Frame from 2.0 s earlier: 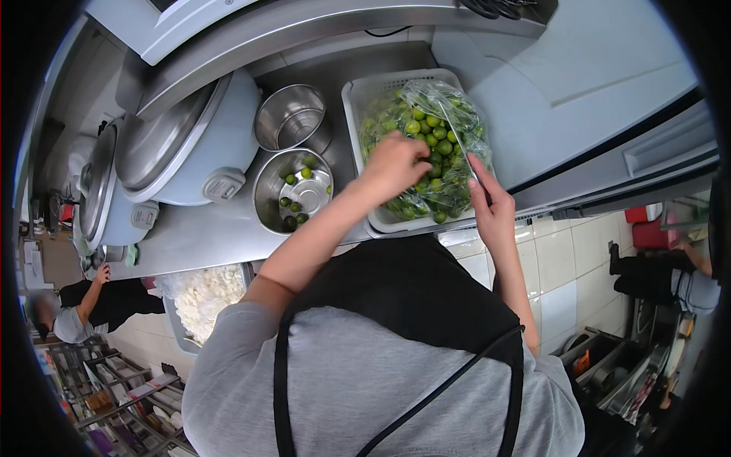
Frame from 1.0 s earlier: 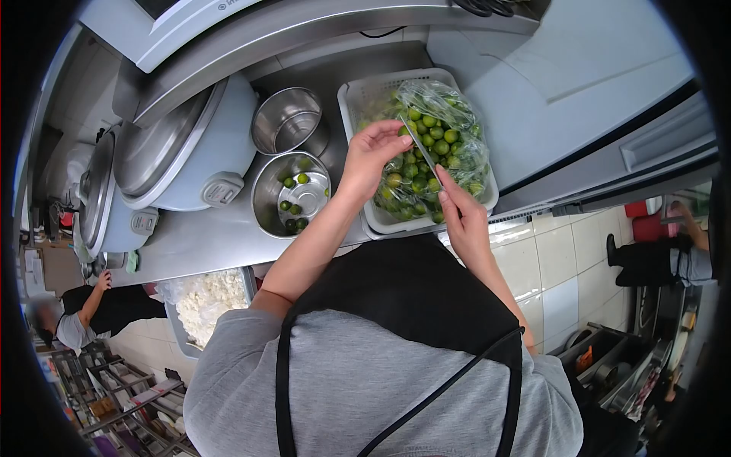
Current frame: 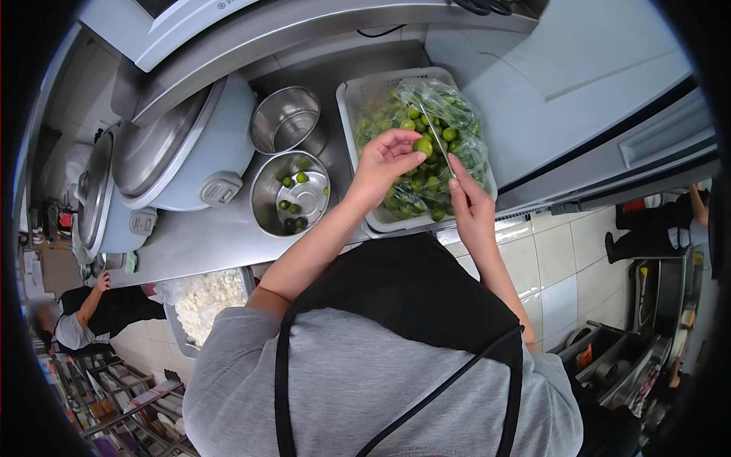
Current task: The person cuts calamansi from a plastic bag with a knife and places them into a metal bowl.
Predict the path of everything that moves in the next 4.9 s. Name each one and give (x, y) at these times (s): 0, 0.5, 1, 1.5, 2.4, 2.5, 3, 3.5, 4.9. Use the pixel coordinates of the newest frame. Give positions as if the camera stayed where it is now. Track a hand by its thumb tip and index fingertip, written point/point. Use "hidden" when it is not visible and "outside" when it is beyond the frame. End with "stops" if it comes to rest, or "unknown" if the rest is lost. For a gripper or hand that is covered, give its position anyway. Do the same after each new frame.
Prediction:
small kitchen knife: (447, 160) (436, 159) (446, 172) (462, 157) (432, 170) (443, 166) (428, 166) (430, 182) (439, 164)
green calamansi: (423, 147) (425, 147) (304, 161) hidden hidden hidden hidden hidden hidden
green calamansi: hidden hidden hidden (420, 152) (417, 156) (431, 174) (413, 147) (345, 149) hidden
left hand: (419, 154)/(416, 134) (424, 158)/(422, 140) (315, 168)/(312, 157) (418, 165)/(422, 149) (416, 163)/(415, 148) (427, 178)/(427, 161) (411, 156)/(408, 140) (339, 147)/(344, 139) (420, 156)/(416, 137)
right hand: (452, 182)/(450, 161) (449, 191)/(445, 167) (457, 201)/(453, 180) (466, 186)/(466, 163) (440, 187)/(437, 163) (446, 186)/(443, 166) (442, 196)/(438, 171) (445, 207)/(441, 184) (447, 186)/(444, 162)

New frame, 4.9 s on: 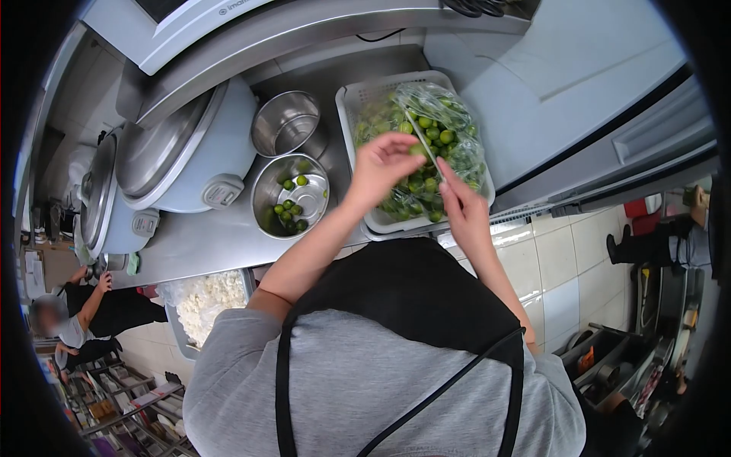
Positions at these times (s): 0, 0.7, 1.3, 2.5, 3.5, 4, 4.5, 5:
small kitchen knife: (435, 165) (430, 160) (464, 168) (419, 166) (424, 163) (443, 171) (457, 152) (421, 172)
green calamansi: hidden hidden hidden (386, 127) (406, 144) (316, 176) hidden hidden
green calamansi: hidden hidden hidden hidden hidden hidden (426, 137) (389, 128)
left hand: (416, 157)/(412, 138) (418, 157)/(417, 141) (337, 149)/(333, 141) (384, 132)/(386, 122) (405, 150)/(404, 136) (327, 161)/(325, 156) (422, 146)/(422, 131) (388, 136)/(386, 121)
right hand: (443, 186)/(440, 163) (442, 187)/(438, 165) (471, 191)/(470, 173) (431, 198)/(428, 172) (434, 187)/(431, 160) (452, 194)/(450, 172) (464, 184)/(464, 161) (433, 201)/(429, 175)

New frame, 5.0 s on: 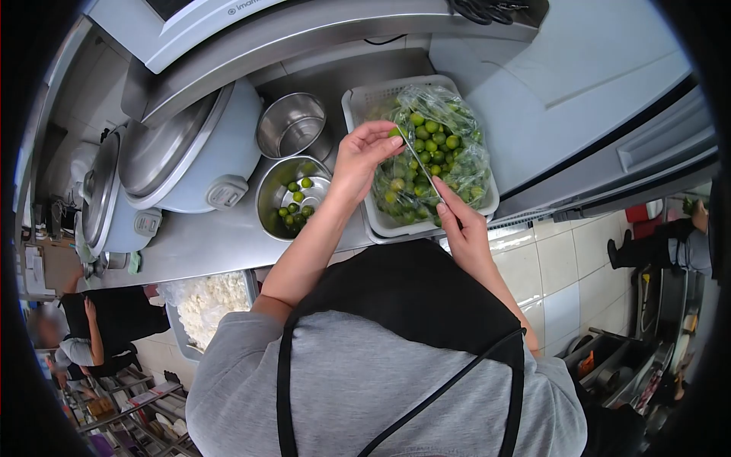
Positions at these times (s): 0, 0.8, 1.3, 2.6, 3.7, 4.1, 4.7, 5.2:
small kitchen knife: (428, 177) (432, 177) (433, 185) (422, 181) (425, 176) (422, 169) (448, 155) (444, 163)
green calamansi: (397, 133) (405, 141) (344, 142) hidden hidden hidden hidden hidden
left hand: (396, 141)/(394, 126) (408, 151)/(404, 134) (342, 146)/(342, 135) (382, 143)/(386, 129) (397, 146)/(394, 129) (388, 143)/(391, 134) (420, 191)/(428, 177) (418, 194)/(421, 180)
right hand: (440, 206)/(436, 181) (444, 206)/(440, 182) (446, 209)/(441, 187) (437, 207)/(432, 181) (440, 204)/(436, 180) (435, 195)/(432, 171) (457, 180)/(455, 156) (452, 190)/(449, 169)

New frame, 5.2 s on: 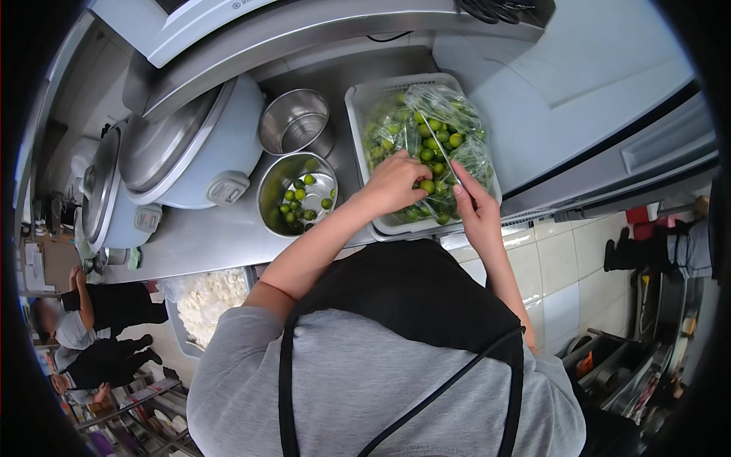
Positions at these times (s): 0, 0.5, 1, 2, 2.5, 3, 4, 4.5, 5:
small kitchen knife: (448, 161) (436, 162) (433, 157) (439, 180) (469, 157) (447, 171) (451, 170) (479, 171) (493, 159)
green calamansi: (427, 186) (404, 134) (421, 154) (340, 142) hidden hidden hidden hidden hidden
left hand: (422, 191)/(424, 178) (401, 140)/(403, 118) (423, 160)/(420, 146) (336, 143)/(337, 135) (426, 156)/(426, 149) (410, 142)/(415, 127) (425, 141)/(424, 126) (415, 114)/(420, 112) (452, 131)/(446, 118)
right hand: (456, 188)/(453, 167) (448, 190)/(445, 168) (444, 182)/(441, 159) (451, 204)/(448, 182) (476, 180)/(476, 155) (458, 202)/(455, 179) (461, 198)/(458, 175) (487, 198)/(485, 177) (507, 186)/(499, 165)

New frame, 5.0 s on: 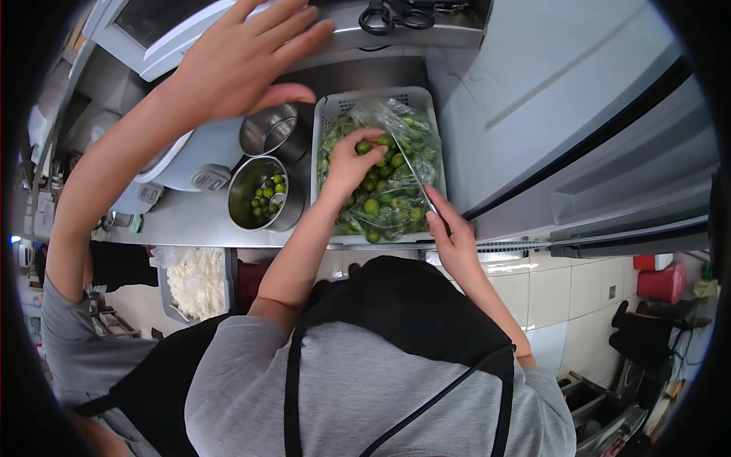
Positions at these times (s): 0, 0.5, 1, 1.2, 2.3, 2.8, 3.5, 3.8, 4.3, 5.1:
small kitchen knife: (419, 184) (400, 193) (386, 189) (393, 173) (383, 200) (384, 218) (382, 196) (382, 199) (378, 193) (385, 206)
green calamansi: (364, 147) (343, 163) (337, 165) (363, 186) (326, 174) hidden hidden hidden hidden hidden
green calamansi: (384, 141) (365, 155) (356, 160) (385, 186) (345, 164) (324, 170) hidden hidden hidden hidden
left hand: (384, 150)/(383, 136) (357, 160)/(361, 145) (357, 161)/(356, 152) (383, 191)/(381, 178) (347, 171)/(339, 158) (312, 175)/(314, 166) (364, 305)/(345, 300) (393, 343)/(386, 347) (421, 377)/(417, 381) (420, 363)/(411, 364)
right hand: (429, 215)/(427, 191) (417, 220)/(411, 193) (402, 213)/(396, 187) (400, 193)/(397, 171) (402, 222)/(394, 199) (401, 239)/(393, 216) (388, 201)/(379, 181) (388, 201)/(382, 177) (381, 196)/(376, 172) (383, 204)/(378, 179)

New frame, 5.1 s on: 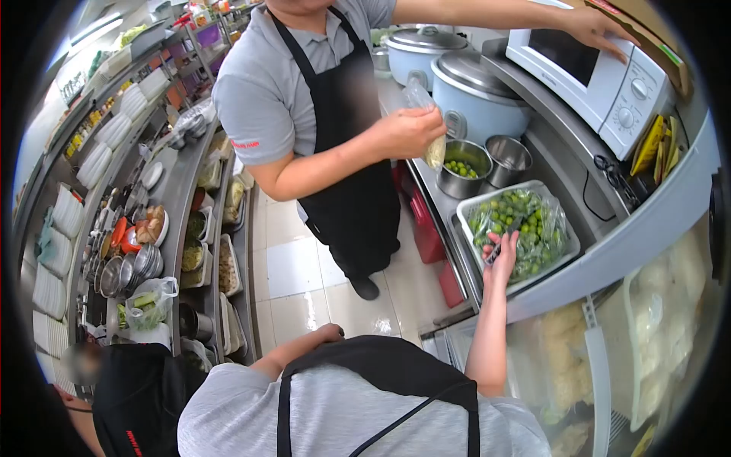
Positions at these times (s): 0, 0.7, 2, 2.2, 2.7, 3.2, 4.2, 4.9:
small kitchen knife: (503, 242) (507, 236) (530, 255) (532, 245) (522, 214) (525, 206) (514, 213) (535, 242)
green calamansi: hidden hidden (540, 197) (538, 209) (530, 189) (521, 201) (520, 178) hidden
left hand: (347, 343)/(342, 337) (440, 222)/(437, 221) (541, 188)/(548, 188) (535, 201)/(544, 201) (526, 186)/(533, 186) (517, 199)/(523, 197) (517, 171)/(522, 175) (531, 227)/(535, 223)
right hand: (508, 235)/(516, 232) (505, 238)/(517, 235) (509, 257)/(531, 256) (517, 251)/(529, 250) (513, 230)/(525, 219) (518, 216)/(527, 210) (506, 225)/(515, 217) (521, 251)/(534, 244)

